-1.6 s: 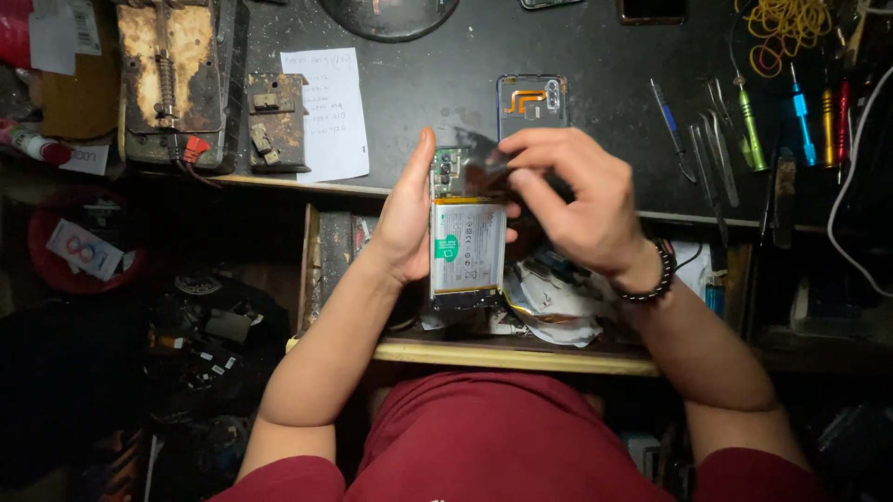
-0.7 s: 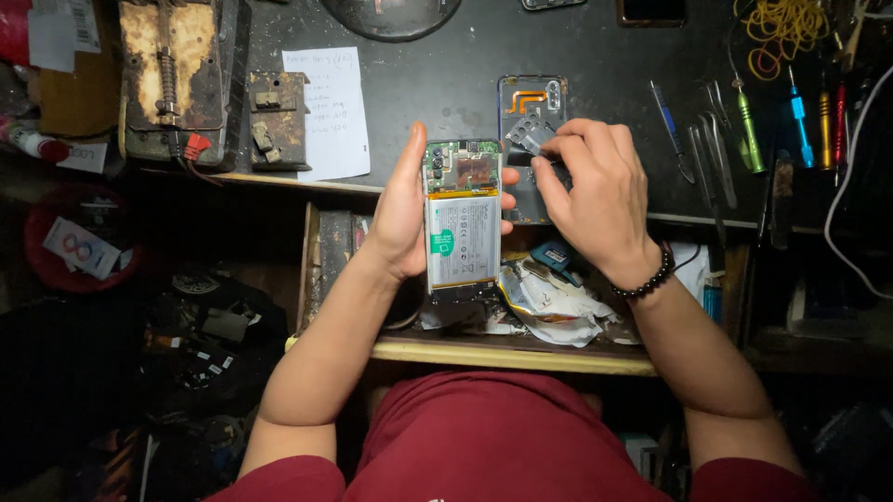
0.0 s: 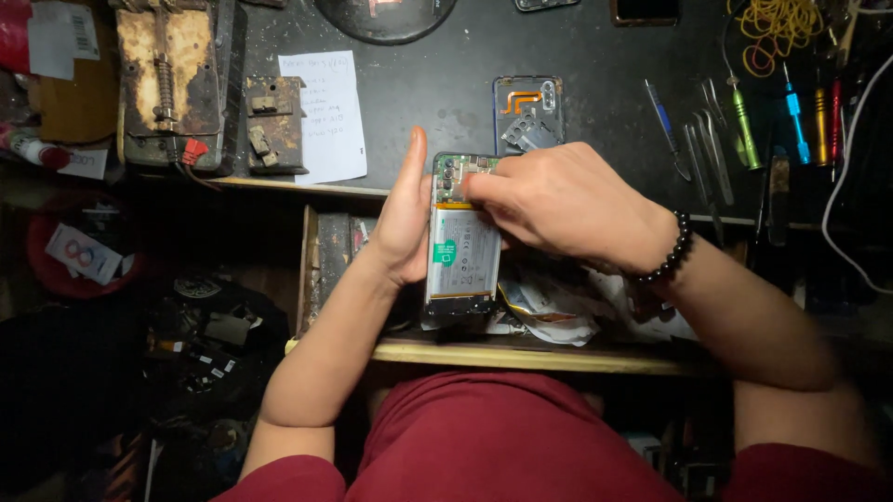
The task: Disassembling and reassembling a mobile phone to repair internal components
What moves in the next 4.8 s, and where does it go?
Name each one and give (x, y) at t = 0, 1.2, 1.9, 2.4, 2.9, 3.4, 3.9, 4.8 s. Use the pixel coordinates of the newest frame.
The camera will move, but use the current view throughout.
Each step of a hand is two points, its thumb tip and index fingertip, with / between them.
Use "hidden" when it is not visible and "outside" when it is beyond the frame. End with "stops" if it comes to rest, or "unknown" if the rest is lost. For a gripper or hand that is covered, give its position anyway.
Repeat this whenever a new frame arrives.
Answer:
opened smartphone: (463, 234) (469, 246) (460, 219) (449, 206) (454, 205) (451, 213) (485, 173) (481, 169)
curved silver tweezers: (719, 155) (719, 155) (719, 155) (719, 155) (719, 155) (719, 155) (719, 155) (784, 110)
left hand: (422, 137)/(513, 176) (432, 146)/(528, 197) (364, 161)/(488, 139) (351, 162)/(462, 125) (357, 153)/(460, 121) (353, 129)/(491, 149) (438, 136)/(509, 124) (423, 136)/(508, 132)
right hand: (490, 200)/(484, 197) (498, 218)/(494, 212) (442, 221)/(441, 209) (432, 217)/(435, 217) (433, 214)/(444, 215) (491, 247)/(497, 266) (601, 186)/(595, 184) (787, 126)/(846, 63)

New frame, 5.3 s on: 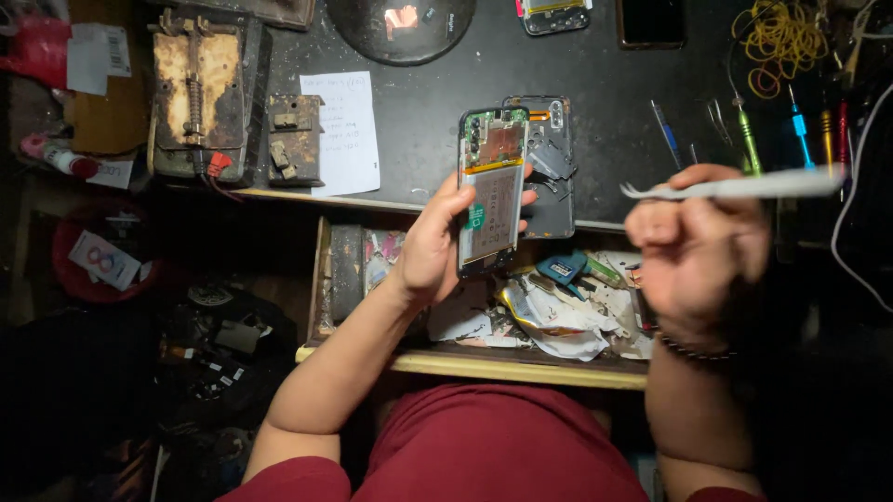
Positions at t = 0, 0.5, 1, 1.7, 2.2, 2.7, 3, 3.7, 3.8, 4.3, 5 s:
curved silver tweezers: (733, 187) (606, 222) (559, 228) (540, 230) (537, 236) (534, 240) (536, 240) (721, 177) (715, 126) (640, 169) (638, 173)
left hand: (472, 189)/(506, 164) (474, 193)/(503, 166) (477, 194)/(505, 166) (480, 191)/(499, 160) (481, 194)/(499, 160) (484, 194)/(505, 161) (484, 195)/(504, 164) (486, 191)/(509, 174) (487, 189)/(508, 177) (496, 192)/(503, 173) (492, 197)/(492, 159)
right hand: (688, 198)/(681, 183) (572, 217)/(549, 193) (514, 213)/(518, 189) (499, 211)/(484, 197) (499, 215)/(486, 198) (497, 214)/(483, 199) (497, 214)/(486, 200) (668, 168)/(627, 169) (693, 135)/(686, 138) (636, 173)/(639, 167) (549, 235)/(549, 196)

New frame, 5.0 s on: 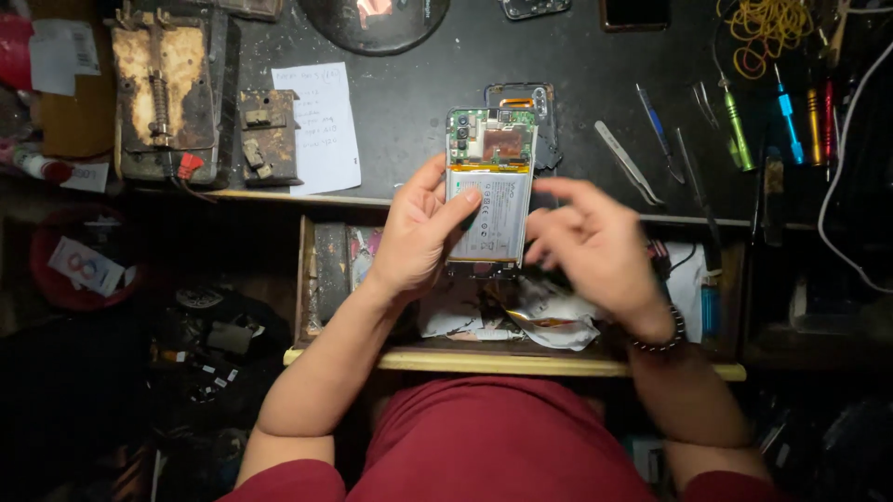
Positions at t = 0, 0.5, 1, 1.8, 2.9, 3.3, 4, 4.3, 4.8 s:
opened smartphone: (488, 191) (480, 204) (472, 208) (485, 210) (478, 214) (488, 217) (481, 185) (469, 190) (464, 176)
left hand: (479, 191)/(478, 152) (447, 179)/(464, 157) (444, 181)/(453, 178) (469, 194)/(476, 178) (471, 198)/(465, 188) (482, 202)/(476, 189) (439, 191)/(496, 148) (456, 213)/(496, 184) (469, 195)/(454, 132)
right hand: (539, 229)/(537, 188) (504, 235)/(509, 200) (500, 243)/(506, 204) (502, 192)/(494, 172) (490, 204)/(484, 185) (500, 197)/(501, 190) (502, 225)/(475, 201) (491, 220)/(486, 242) (504, 186)/(484, 175)

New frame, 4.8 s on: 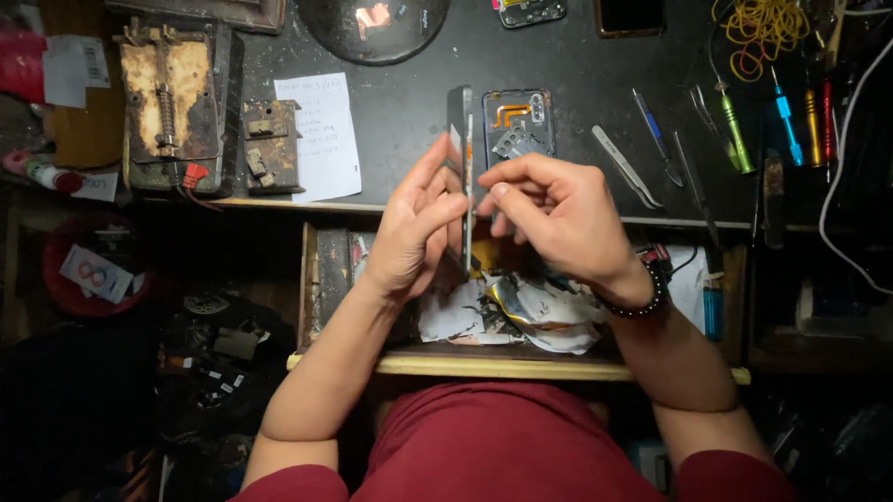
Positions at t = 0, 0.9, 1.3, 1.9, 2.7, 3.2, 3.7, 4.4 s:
left hand: (465, 200)/(450, 138) (487, 209)/(411, 122) stops
right hand: (499, 191)/(479, 180) (497, 189)/(489, 188) (503, 186)/(492, 188) (499, 188)/(492, 192) stops

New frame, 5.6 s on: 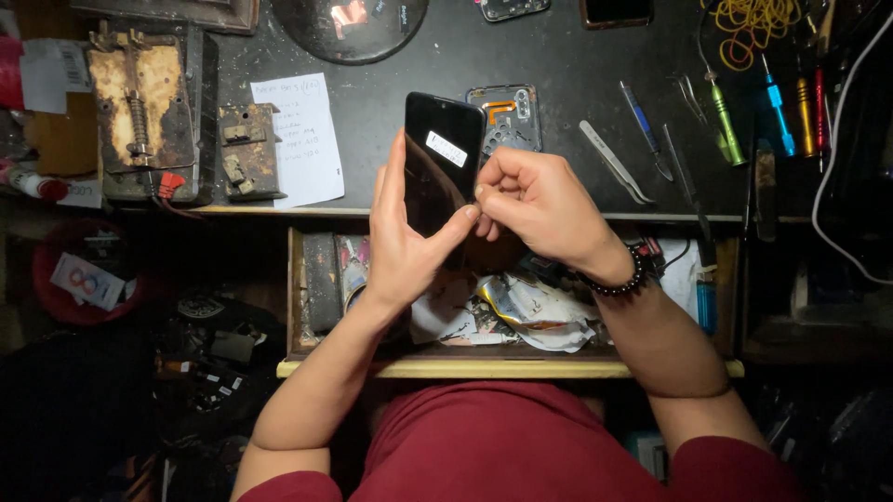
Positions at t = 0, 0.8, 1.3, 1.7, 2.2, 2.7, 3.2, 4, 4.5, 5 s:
opened smartphone: (440, 185) (441, 185) (441, 185) (441, 185) (441, 185) (440, 185) (432, 182) (454, 165) (445, 158) (447, 157)
left hand: (471, 213)/(391, 130) (470, 213)/(391, 130) (472, 214)/(392, 128) (471, 213)/(391, 129) (470, 213)/(391, 129) (472, 214)/(392, 130) (468, 211)/(386, 129) (421, 182)/(423, 147) (412, 179)/(416, 149) (411, 177)/(417, 150)
right hand: (476, 197)/(473, 203) (474, 196)/(473, 202) (475, 196)/(474, 204) (475, 197)/(474, 203) (474, 197)/(473, 203) (477, 196)/(473, 204) (476, 188)/(464, 196) (501, 181)/(488, 168) (497, 176)/(480, 170) (498, 181)/(479, 177)

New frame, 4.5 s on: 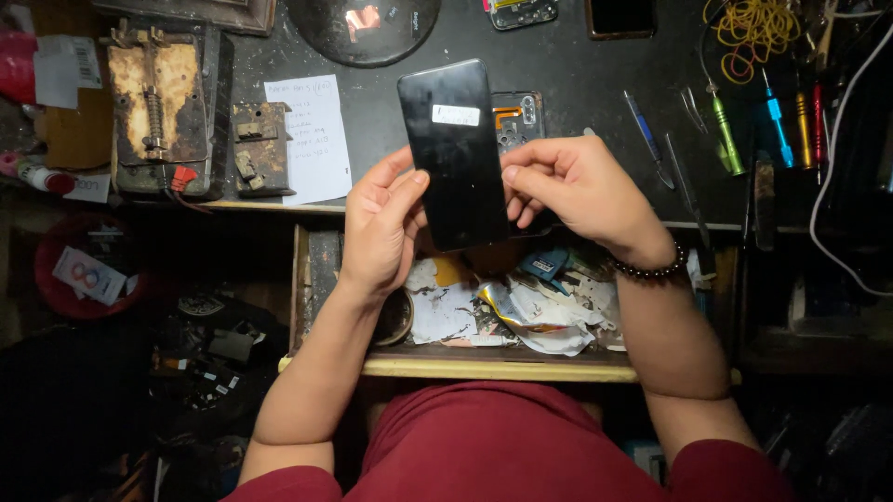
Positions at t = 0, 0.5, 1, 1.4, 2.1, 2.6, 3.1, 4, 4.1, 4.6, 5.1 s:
right hand: (505, 176)/(488, 170) (506, 182)/(487, 177) (486, 240)/(503, 241) (487, 240)/(503, 245) (497, 243)/(516, 248) (499, 239)/(520, 237) (500, 212)/(522, 234) (499, 211)/(518, 238) (499, 212)/(517, 238) (500, 211)/(518, 235) (505, 209)/(522, 228)

